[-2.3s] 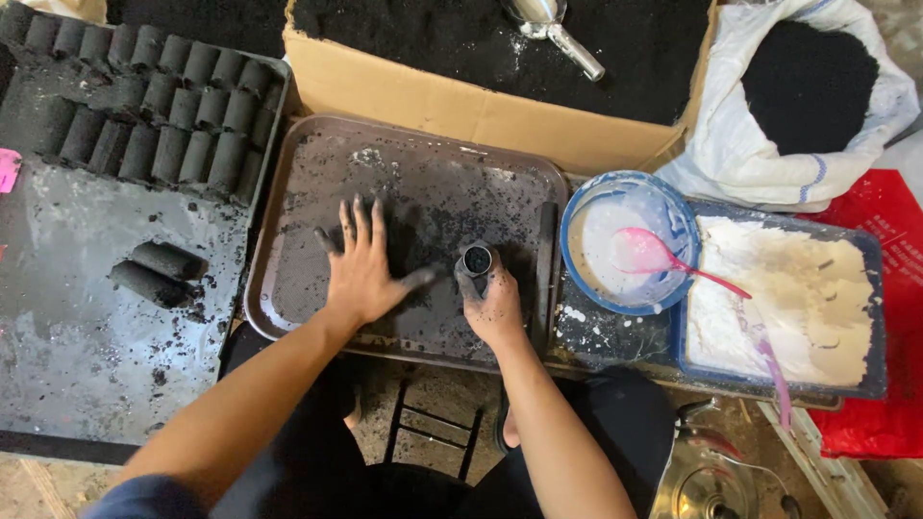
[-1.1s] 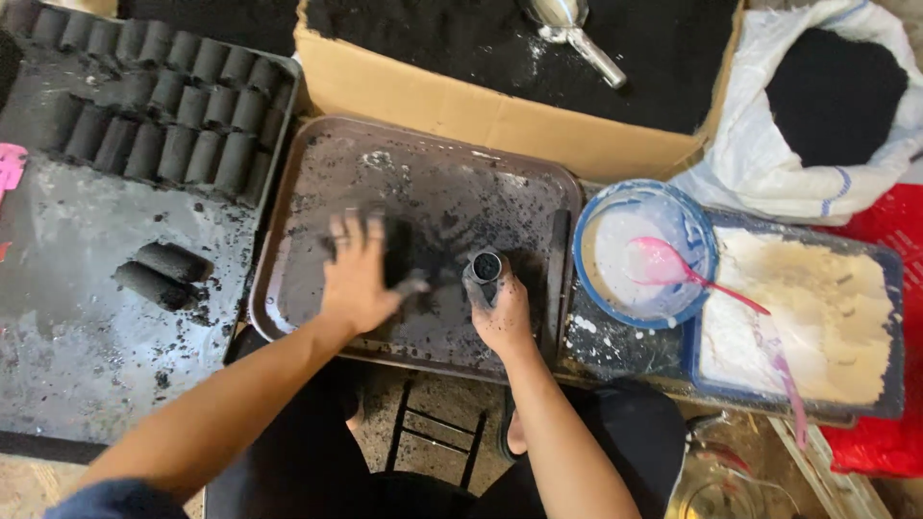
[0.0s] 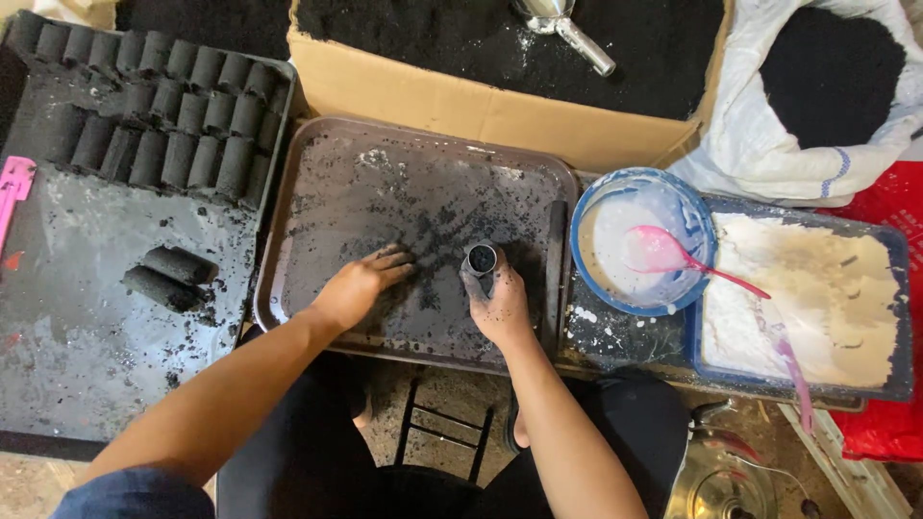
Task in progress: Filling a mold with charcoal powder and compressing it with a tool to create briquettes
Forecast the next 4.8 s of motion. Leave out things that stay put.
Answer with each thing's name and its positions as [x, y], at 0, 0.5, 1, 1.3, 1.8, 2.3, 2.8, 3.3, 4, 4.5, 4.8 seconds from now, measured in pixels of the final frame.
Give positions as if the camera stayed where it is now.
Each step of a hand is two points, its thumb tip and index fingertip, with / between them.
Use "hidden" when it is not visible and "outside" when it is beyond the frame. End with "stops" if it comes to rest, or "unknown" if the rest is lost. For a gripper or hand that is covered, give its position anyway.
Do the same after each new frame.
left hand: [396, 280]/[412, 267] [431, 246]/[436, 244] [472, 258]/[490, 268] [473, 258]/[493, 261] [485, 267]/[492, 253] [496, 250]/[490, 202] [479, 294]/[453, 211] [437, 297]/[391, 251] [412, 272]/[438, 261] [471, 261]/[494, 265] [463, 259]/[497, 229]

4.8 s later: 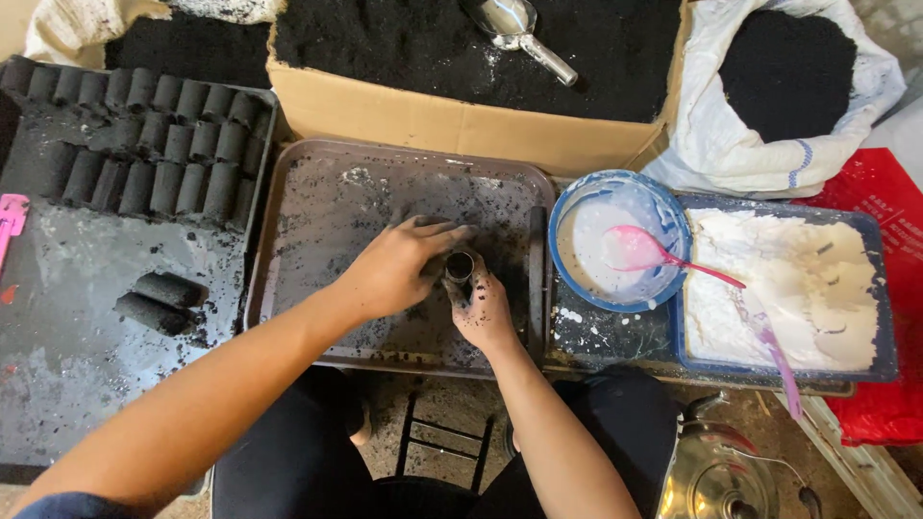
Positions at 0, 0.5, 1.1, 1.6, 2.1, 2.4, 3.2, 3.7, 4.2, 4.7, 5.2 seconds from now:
long gray tamping rod: [537, 291] [537, 291] [537, 291] [537, 291] [537, 291] [537, 291] [518, 319] [669, 217] [623, 204] [562, 201] [563, 208]
left hand: [439, 263]/[470, 233] [477, 277]/[469, 247] [458, 266]/[459, 220] [490, 244]/[467, 205] [480, 291]/[478, 251] [470, 288]/[470, 261] [484, 268]/[476, 269] [480, 272]/[470, 272] stops
right hand: [447, 280]/[459, 258] [451, 285]/[461, 264] [454, 282]/[463, 263] [453, 282]/[463, 264] [455, 282]/[455, 272] [507, 335]/[494, 289] [519, 360]/[509, 349] [660, 176]/[638, 202] [623, 171]/[586, 216] [511, 171]/[509, 224] [520, 179]/[519, 197]

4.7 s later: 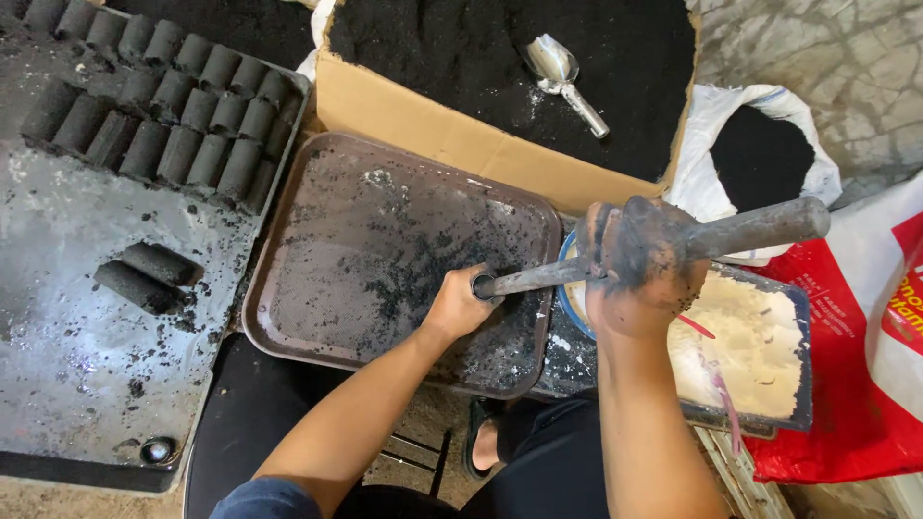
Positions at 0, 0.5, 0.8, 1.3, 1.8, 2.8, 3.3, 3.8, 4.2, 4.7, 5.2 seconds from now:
long gray tamping rod: [649, 254] [629, 250] [621, 229] [618, 223] [688, 276] [649, 289] [631, 249] [628, 209] [628, 206] [629, 229] [734, 304]
left hand: [501, 297]/[490, 294] [500, 295]/[490, 291] [498, 293]/[488, 288] [498, 291]/[490, 288] [502, 293]/[491, 288] [499, 290]/[489, 290] [500, 291]/[491, 286] [499, 292]/[488, 286] [501, 291]/[490, 283] [503, 289]/[492, 281] [500, 297]/[481, 273]
right hand: [649, 230]/[632, 272] [622, 230]/[621, 246] [615, 212]/[627, 213] [610, 211]/[639, 200] [764, 273]/[726, 237] [695, 285]/[682, 261] [666, 262]/[637, 221] [664, 220]/[636, 191] [659, 224]/[634, 200] [692, 222]/[666, 202] [808, 287]/[762, 302]

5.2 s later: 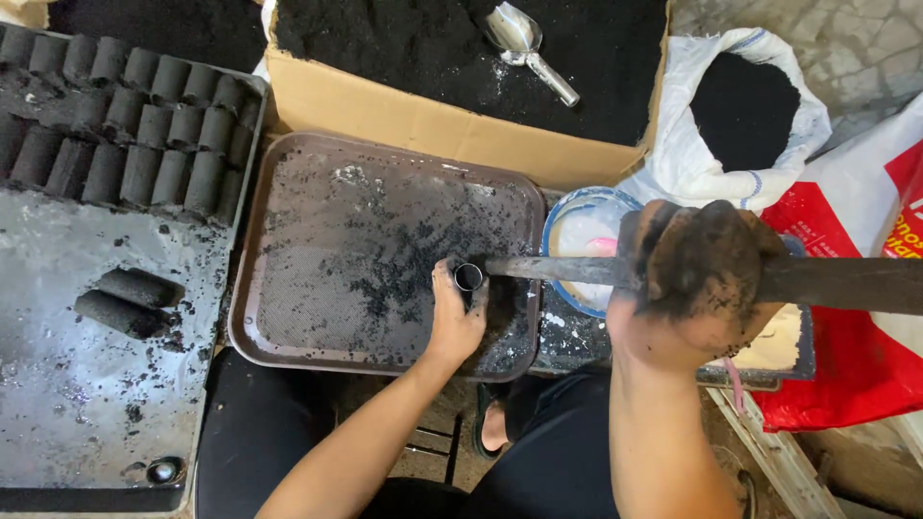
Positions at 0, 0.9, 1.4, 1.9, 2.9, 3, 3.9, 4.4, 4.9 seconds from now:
long gray tamping rod: [692, 277] [633, 287] [612, 281] [606, 205] [606, 227] [625, 250] [623, 265] [588, 235] [555, 211]
left hand: [483, 283]/[462, 260] [489, 282]/[473, 281] [489, 280]/[475, 276] [488, 276]/[474, 272] [487, 279]/[481, 278] [491, 280]/[483, 275] [494, 284]/[480, 279] stops
right hand: [769, 250]/[724, 270] [675, 289]/[652, 256] [661, 283]/[644, 248] [635, 210]/[630, 187] [611, 200]/[632, 200] [626, 216]/[652, 217] [625, 232]/[625, 237] [603, 203]/[594, 198] [573, 165]/[567, 165]

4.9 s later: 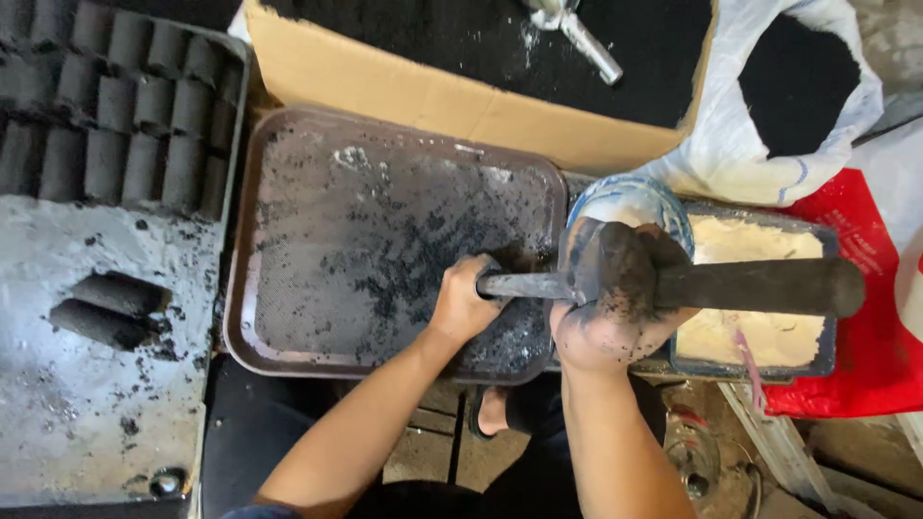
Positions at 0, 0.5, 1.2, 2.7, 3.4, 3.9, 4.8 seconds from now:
long gray tamping rod: [642, 285] [668, 289] [788, 388] [664, 249] [643, 288] [843, 433] [678, 300]
left hand: [506, 290]/[496, 279] [505, 291]/[495, 276] [520, 313]/[476, 269] [513, 292]/[500, 287] [512, 297]/[503, 293] [522, 309]/[518, 302] [507, 305]/[505, 297]
right hand: [674, 232]/[660, 225] [728, 258]/[708, 250] [869, 364]/[813, 390] [650, 222]/[640, 231] [645, 247]/[644, 254] outside [687, 301]/[675, 269]

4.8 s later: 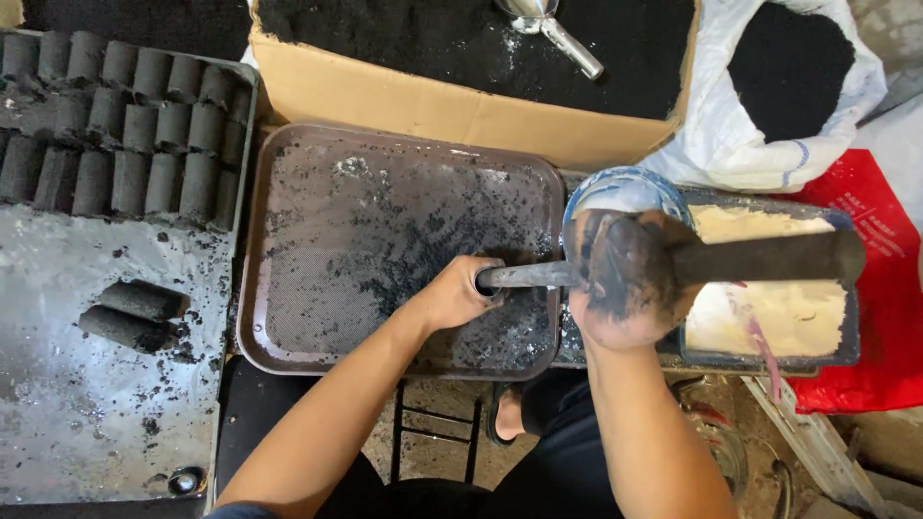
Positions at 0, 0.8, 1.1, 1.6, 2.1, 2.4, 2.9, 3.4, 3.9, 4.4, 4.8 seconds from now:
long gray tamping rod: [646, 267] [618, 253] [578, 268] [790, 349] [765, 391] [687, 368] [670, 329] [652, 357] [621, 269] [619, 251] [606, 288]
left hand: [503, 299]/[501, 291] [504, 297]/[494, 288] [504, 297]/[493, 291] [501, 290]/[476, 273] [527, 313]/[501, 254] [510, 285]/[492, 285] [506, 277]/[488, 280] stops
right hand: [654, 266]/[641, 237] [585, 243]/[591, 240] [544, 236]/[554, 243] outside/[835, 337] [882, 347]/[845, 299] [743, 282]/[717, 251] [571, 233]/[564, 224] [635, 245]/[619, 232] [626, 232]/[610, 223] [588, 233]/[589, 219] [619, 267]/[593, 257]

